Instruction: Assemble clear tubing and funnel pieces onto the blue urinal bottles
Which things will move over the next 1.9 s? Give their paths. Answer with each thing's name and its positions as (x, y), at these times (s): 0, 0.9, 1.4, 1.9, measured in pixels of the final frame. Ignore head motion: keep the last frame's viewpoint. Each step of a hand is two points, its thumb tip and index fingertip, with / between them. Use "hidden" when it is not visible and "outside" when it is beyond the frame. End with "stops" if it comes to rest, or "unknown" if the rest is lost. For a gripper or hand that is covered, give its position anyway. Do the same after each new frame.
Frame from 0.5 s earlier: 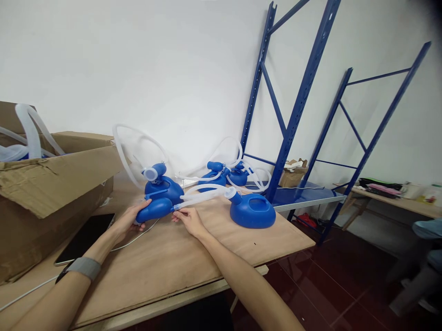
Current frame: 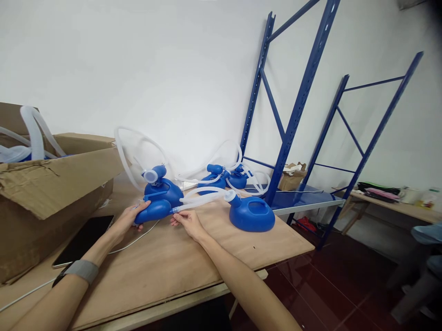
blue funnel piece: (153, 211) (150, 201) (151, 193) (239, 180)
blue urinal bottle: (251, 214) (250, 214) (239, 218) (225, 226)
clear corrugated tubing: (202, 200) (200, 198) (195, 205) (181, 200)
left hand: (151, 200)/(150, 209) (139, 195)/(137, 197) (138, 180)/(136, 177) (253, 188)/(248, 167)
right hand: (173, 214)/(171, 219) (229, 199)/(230, 194) (238, 206)/(241, 197) (222, 220)/(235, 203)

